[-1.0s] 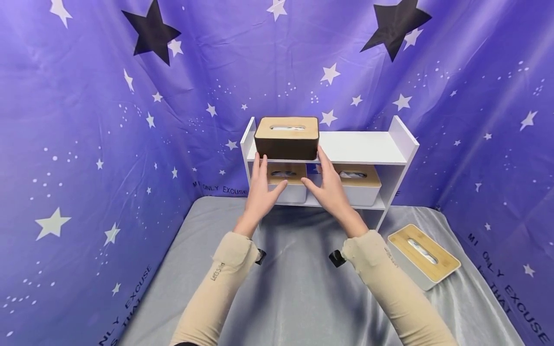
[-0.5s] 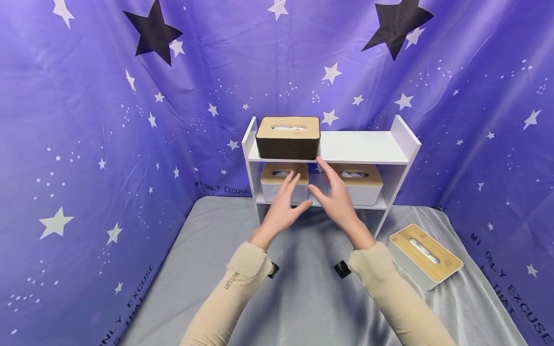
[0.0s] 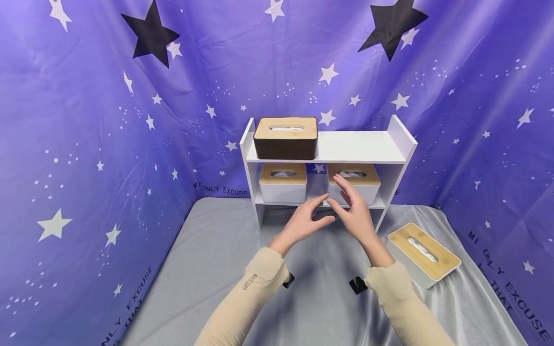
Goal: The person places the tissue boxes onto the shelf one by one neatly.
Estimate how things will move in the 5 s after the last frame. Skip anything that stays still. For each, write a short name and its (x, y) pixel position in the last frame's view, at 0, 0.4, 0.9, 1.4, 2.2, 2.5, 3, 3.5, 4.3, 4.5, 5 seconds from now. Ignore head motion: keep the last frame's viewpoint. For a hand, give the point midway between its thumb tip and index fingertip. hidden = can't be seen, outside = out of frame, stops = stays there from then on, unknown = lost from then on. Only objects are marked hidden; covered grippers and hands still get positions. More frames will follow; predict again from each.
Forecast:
white tissue box with wooden lid: (422, 254) (422, 254) (422, 254) (422, 254) (421, 252) (421, 253) (418, 256) (414, 260) (385, 250) (378, 249) (374, 234)
left hand: (336, 206) (343, 216) (340, 223) (336, 227) (332, 233) (332, 236) (332, 239) (336, 244) (346, 247) (349, 245) (347, 235)
right hand: (336, 189) (367, 207) (423, 232) (458, 258) (443, 267) (448, 266) (447, 271) (447, 272) (418, 259) (412, 256) (412, 241)

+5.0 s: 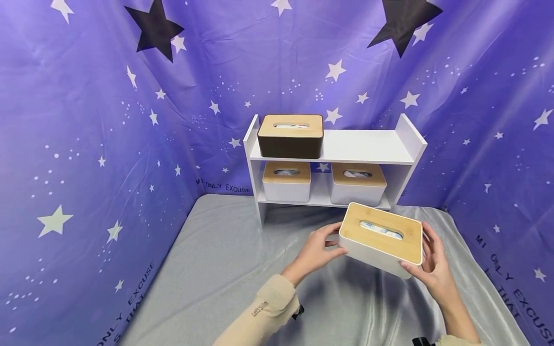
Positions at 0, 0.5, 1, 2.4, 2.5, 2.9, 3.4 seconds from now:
white tissue box with wooden lid: (381, 238) (381, 212) (379, 180) (371, 154) (370, 152) (369, 142) (367, 137)
left hand: (351, 237) (349, 216) (345, 187) (339, 163) (338, 164) (343, 164) (347, 160)
right hand: (419, 245) (422, 217) (422, 180) (414, 159) (412, 157) (405, 152) (402, 149)

